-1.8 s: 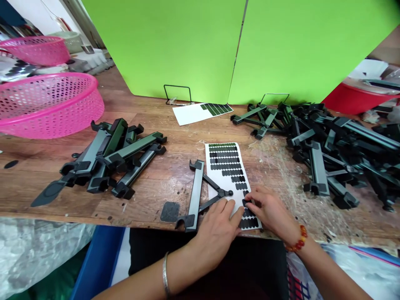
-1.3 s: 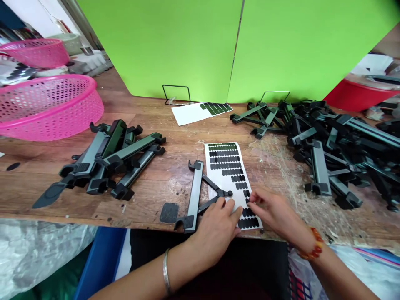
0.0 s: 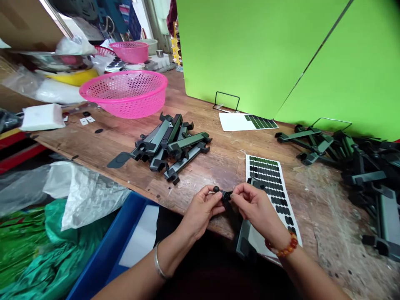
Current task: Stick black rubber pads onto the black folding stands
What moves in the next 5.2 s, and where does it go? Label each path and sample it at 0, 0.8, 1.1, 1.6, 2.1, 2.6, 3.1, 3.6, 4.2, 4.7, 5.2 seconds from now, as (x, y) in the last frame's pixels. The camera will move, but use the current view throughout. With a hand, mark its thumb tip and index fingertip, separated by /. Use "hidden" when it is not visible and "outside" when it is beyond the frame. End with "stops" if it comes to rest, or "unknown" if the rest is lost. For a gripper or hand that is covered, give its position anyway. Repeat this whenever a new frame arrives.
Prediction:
black and grey folding stand: (244, 223) (245, 224) (242, 224) (248, 196) (256, 189) (229, 198) (220, 202) (215, 202) hidden hidden (191, 132)
black and grey folding stand: (389, 218) (389, 218) (389, 218) (389, 218) (389, 218) (389, 218) (389, 218) (389, 218) (389, 218) (398, 210) outside
left hand: (226, 194)/(219, 192) (227, 193)/(219, 193) (226, 192)/(219, 193) (229, 193)/(221, 190) (245, 197)/(253, 175) (214, 212)/(215, 196) (212, 212)/(210, 191) (214, 213)/(217, 199) unknown
right hand: (231, 193)/(235, 201) (227, 191)/(230, 198) (232, 195)/(228, 197) (235, 207)/(224, 196) (269, 196)/(267, 176) (255, 164)/(237, 151) (205, 173)/(203, 160) (204, 179)/(207, 162) (331, 207)/(315, 194) (399, 222)/(396, 217) (393, 214)/outside

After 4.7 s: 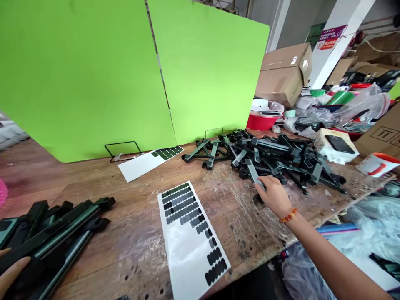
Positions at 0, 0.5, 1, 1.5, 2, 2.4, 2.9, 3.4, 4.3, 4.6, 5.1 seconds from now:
black and grey folding stand: (255, 177) (253, 178) (158, 265) (145, 283) (162, 262) (161, 263) (161, 261) (159, 261) (158, 241) stops
white sheet of black oval rubber pads: (189, 233) (189, 233) (189, 233) (192, 238) (196, 228) (197, 222) (199, 216) stops
small black rubber pad: hidden hidden hidden hidden hidden hidden (212, 244) (212, 245) (184, 244) stops
right hand: (257, 185)/(257, 181) (251, 184)/(254, 172) (154, 285)/(153, 270) (203, 233)/(195, 224) (203, 221)/(200, 209) (201, 219)/(203, 206) (215, 236)/(215, 242) (217, 241)/(216, 246) (188, 242)/(189, 242) stops

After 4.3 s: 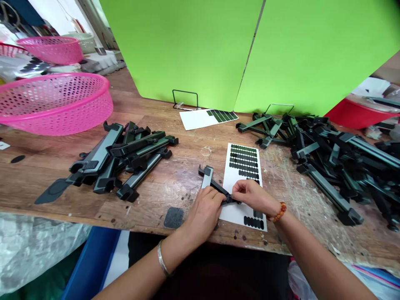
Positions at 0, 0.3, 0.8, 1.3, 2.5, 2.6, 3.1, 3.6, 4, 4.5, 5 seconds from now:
black and grey folding stand: (207, 183) (207, 183) (206, 183) (205, 185) (202, 200) (202, 200) (202, 200) (200, 189) (218, 207) (214, 214) (213, 214)
small black rubber pad: hidden hidden hidden hidden hidden hidden (261, 205) (252, 196) (218, 196) (184, 199) (183, 200)
left hand: (220, 204)/(227, 203) (221, 204)/(227, 204) (222, 204)/(229, 204) (224, 207)/(229, 205) (256, 230)/(260, 213) (255, 230)/(260, 212) (256, 232)/(260, 212) (231, 193)/(232, 194) (187, 195)/(189, 190) (181, 207)/(183, 199) (180, 207)/(183, 199)
right hand: (234, 197)/(235, 198) (233, 197)/(234, 198) (232, 197)/(232, 199) (239, 197)/(231, 201) (262, 203)/(260, 207) (262, 203)/(258, 204) (264, 204)/(265, 207) (254, 194)/(256, 197) (222, 195)/(224, 198) (188, 198)/(187, 200) (187, 199)/(187, 201)

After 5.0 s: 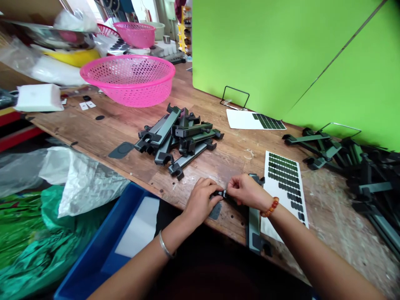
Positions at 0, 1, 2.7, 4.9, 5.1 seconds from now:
black and grey folding stand: (254, 217) (252, 202) (237, 187) hidden hidden
black and grey folding stand: (384, 233) hidden hidden (365, 218) (273, 201)
left hand: (221, 198)/(225, 191) (221, 197)/(225, 191) (233, 207)/(235, 192) (240, 166)/(232, 164) (281, 198)/(262, 179)
right hand: (229, 192)/(229, 194) (232, 202)/(224, 197) (240, 129)/(229, 120) (372, 224)/(369, 209) (284, 217)/(281, 202)

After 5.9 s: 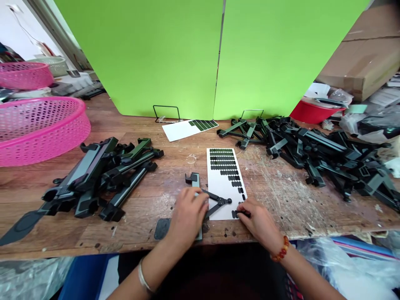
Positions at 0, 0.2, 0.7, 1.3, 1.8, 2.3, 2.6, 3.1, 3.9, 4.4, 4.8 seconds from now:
black and grey folding stand: (198, 203) (196, 206) (196, 206) (195, 197) (194, 198) (194, 199) (194, 199) (194, 198) (188, 204) (186, 193) (217, 206)
small black rubber pad: (237, 213) (236, 215) (239, 217) (220, 202) (218, 205) (218, 205) hidden hidden hidden hidden hidden
small black rubber pad: hidden hidden hidden hidden hidden hidden hidden (232, 215) (235, 216) (228, 196) (209, 199)
left hand: (205, 204)/(210, 198) (226, 227)/(233, 220) (227, 230)/(235, 221) (210, 214)/(217, 215) (209, 215)/(216, 215) (211, 219)/(220, 211) (210, 221)/(219, 211) (206, 218)/(221, 204) (220, 225)/(230, 218) (202, 183)/(203, 177) (189, 202)/(190, 196)
right hand: (241, 213)/(238, 215) (241, 213)/(237, 215) (243, 216)/(243, 220) (223, 200)/(223, 202) (222, 204)/(222, 207) (222, 206)/(221, 208) (225, 204)/(221, 208) (238, 206)/(233, 206) (238, 213)/(241, 218) (230, 194)/(233, 198) (212, 196)/(213, 199)

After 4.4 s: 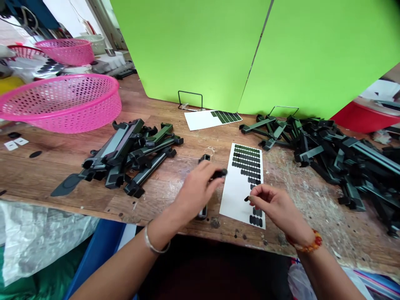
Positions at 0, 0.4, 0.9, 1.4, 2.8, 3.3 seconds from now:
black and grey folding stand: (204, 187) (231, 205) (230, 212) (229, 211) (229, 193) (225, 185)
small black rubber pad: (247, 198) (226, 197) (205, 196) (204, 195) hidden hidden
left hand: (222, 180)/(224, 174) (205, 195)/(206, 189) (198, 198)/(201, 192) (198, 198)/(201, 192) (198, 198)/(201, 192) (192, 192)/(191, 179)
right hand: (250, 198)/(252, 202) (230, 196)/(230, 199) (207, 194)/(208, 195) (207, 196)/(208, 197) (216, 210)/(208, 204) (207, 199)/(199, 183)

